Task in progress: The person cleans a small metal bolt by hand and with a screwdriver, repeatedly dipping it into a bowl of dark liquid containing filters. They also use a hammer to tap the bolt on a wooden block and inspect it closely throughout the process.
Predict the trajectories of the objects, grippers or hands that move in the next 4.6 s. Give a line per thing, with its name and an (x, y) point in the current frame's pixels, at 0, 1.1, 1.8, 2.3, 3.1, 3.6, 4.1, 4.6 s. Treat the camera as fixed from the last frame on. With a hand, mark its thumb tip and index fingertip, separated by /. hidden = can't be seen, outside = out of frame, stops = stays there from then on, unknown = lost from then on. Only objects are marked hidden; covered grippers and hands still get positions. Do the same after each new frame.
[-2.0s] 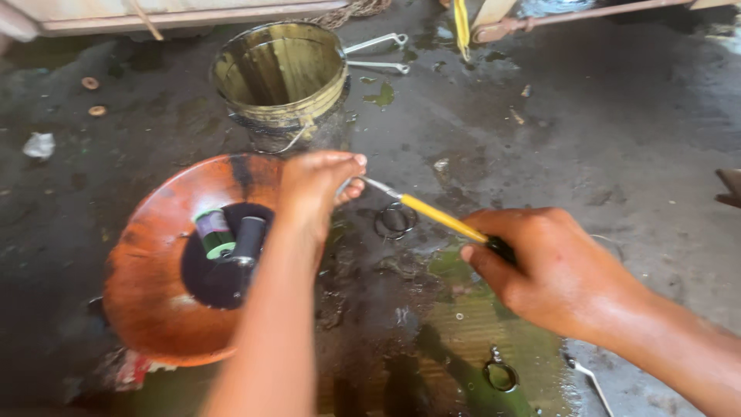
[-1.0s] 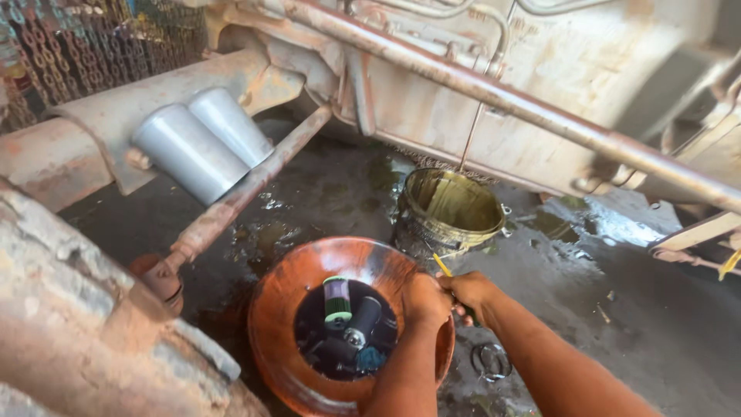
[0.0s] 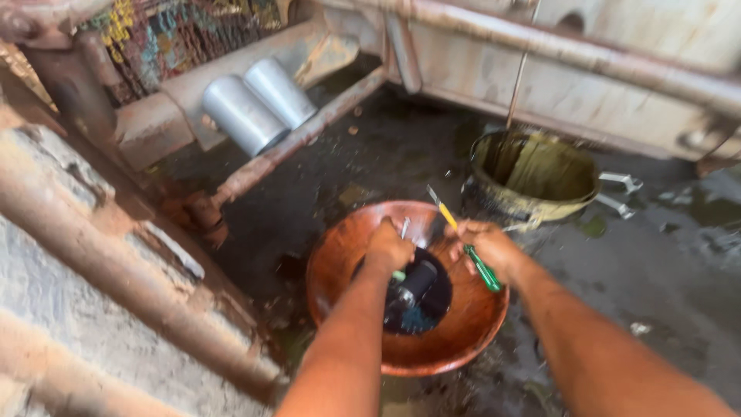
long metal bolt: (404, 231) (402, 218) (398, 219) (396, 215) (407, 212) (404, 214) (402, 216) (411, 218)
left hand: (407, 245)/(396, 230) (404, 216)/(415, 211) (397, 219)/(402, 208) (395, 224)/(401, 208) (408, 214)/(410, 208) (408, 218)/(409, 205) (408, 221)/(405, 211) (420, 222)/(415, 214)
right hand: (454, 230)/(444, 233) (433, 223)/(430, 218) (430, 229)/(422, 225) (430, 229)/(421, 222) (439, 218)/(435, 214) (443, 232)/(428, 219) (436, 224)/(431, 222) (440, 221)/(436, 220)

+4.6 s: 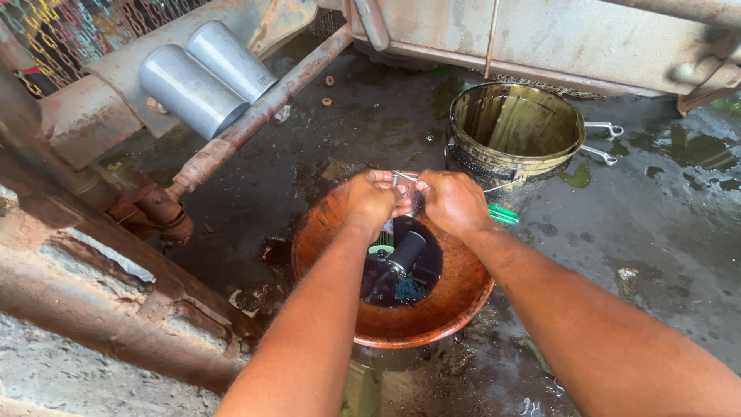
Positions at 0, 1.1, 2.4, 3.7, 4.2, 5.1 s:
yellow screwdriver with green handle: (456, 197) (452, 207) (449, 217) (433, 201) (440, 180) (434, 204)
long metal bolt: (394, 184) (420, 188) (401, 187) (389, 178) (386, 175) (386, 186)
left hand: (403, 187)/(397, 179) (420, 198)/(413, 194) (408, 198)/(394, 189) (388, 185)/(397, 184) (385, 181)/(391, 180) (384, 188)/(393, 194)
right hand: (423, 184)/(419, 182) (424, 184)/(426, 193) (414, 202)/(424, 206) (414, 188)/(403, 172) (423, 175)/(417, 172) (417, 188)/(401, 176)

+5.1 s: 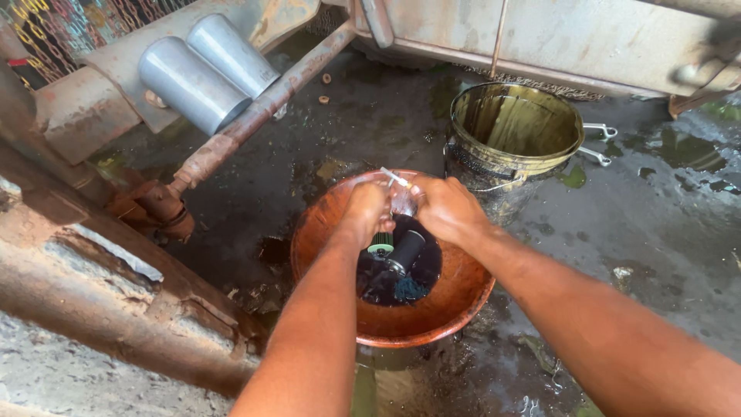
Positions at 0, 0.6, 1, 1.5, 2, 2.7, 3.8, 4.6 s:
yellow screwdriver with green handle: (438, 205) (439, 193) (449, 158) (436, 168) (435, 196) (446, 169) (437, 199) (453, 204)
long metal bolt: (388, 185) (385, 183) (384, 174) (387, 177) (385, 177) (418, 185) (389, 178) (410, 190)
left hand: (386, 187)/(395, 194) (386, 181)/(395, 185) (380, 186)/(390, 180) (384, 186)/(391, 182) (383, 178)/(393, 184) (419, 181)/(429, 191) (386, 179)/(392, 182) (415, 195)/(416, 192)
right hand: (421, 188)/(405, 175) (430, 183)/(413, 178) (431, 153)/(427, 156) (432, 164)/(419, 161) (424, 183)/(410, 168) (419, 158)/(421, 161) (419, 190)/(400, 172) (414, 172)/(424, 202)

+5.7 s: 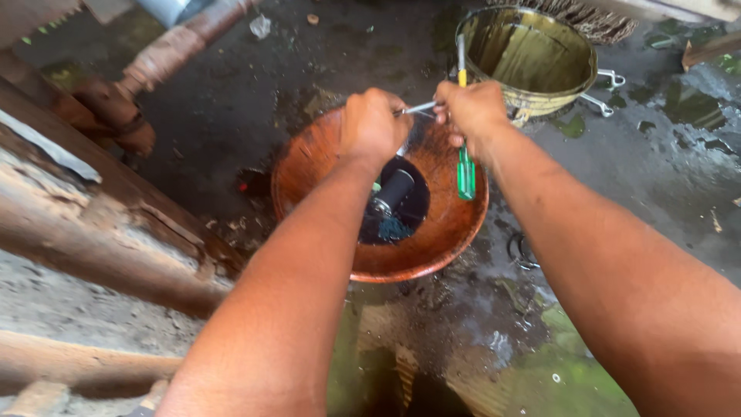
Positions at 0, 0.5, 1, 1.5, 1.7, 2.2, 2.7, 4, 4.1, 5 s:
yellow screwdriver with green handle: (464, 116) (482, 117) (473, 116) (469, 111) (469, 108) (450, 115) (437, 137) (459, 168) (468, 190) (463, 141)
long metal bolt: (417, 109) (442, 113) (434, 107) (426, 103) (428, 102) (402, 118) (388, 86) (388, 104) (388, 114) (412, 131)
small metal washer: hidden hidden hidden hidden hidden hidden hidden (445, 203) (446, 213) (456, 305)
left hand: (402, 120)/(402, 109) (428, 128)/(420, 123) (415, 112)/(412, 116) (403, 110)/(407, 118) (403, 114)/(411, 126) (411, 118)/(413, 113) (396, 83)/(397, 85) (395, 99)/(392, 105) (392, 108)/(396, 115) (426, 140)/(423, 125)
right hand: (442, 96)/(443, 106) (462, 93)/(461, 104) (454, 93)/(453, 101) (448, 86)/(442, 91) (449, 89)/(439, 81) (415, 91)/(419, 100) (408, 105)/(408, 112) (446, 204)/(446, 204) (455, 215)/(457, 222) (427, 123)/(428, 129)

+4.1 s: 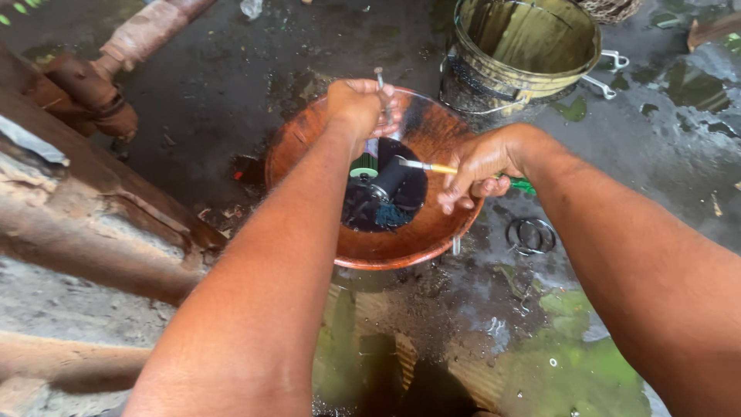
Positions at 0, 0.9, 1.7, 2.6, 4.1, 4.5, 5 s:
yellow screwdriver with green handle: (465, 174) (462, 122) (464, 124) (486, 117) (457, 133) (517, 173) (474, 277)
long metal bolt: (383, 95) (408, 113) (415, 113) (433, 128) (412, 132) (405, 117) (408, 123)
small metal washer: (442, 198) (451, 292) stops
left hand: (388, 89)/(392, 96) (422, 122)/(420, 106) (414, 117)/(415, 112) (382, 201)/(388, 201) (418, 140)/(420, 139) (409, 131)/(411, 128) (413, 138)/(413, 135)
right hand: (451, 200)/(454, 208) (424, 104)/(425, 111) (429, 105)/(433, 119) (453, 106)/(457, 114) (423, 126)/(427, 126) (492, 145)/(489, 157) (498, 171)/(501, 183)

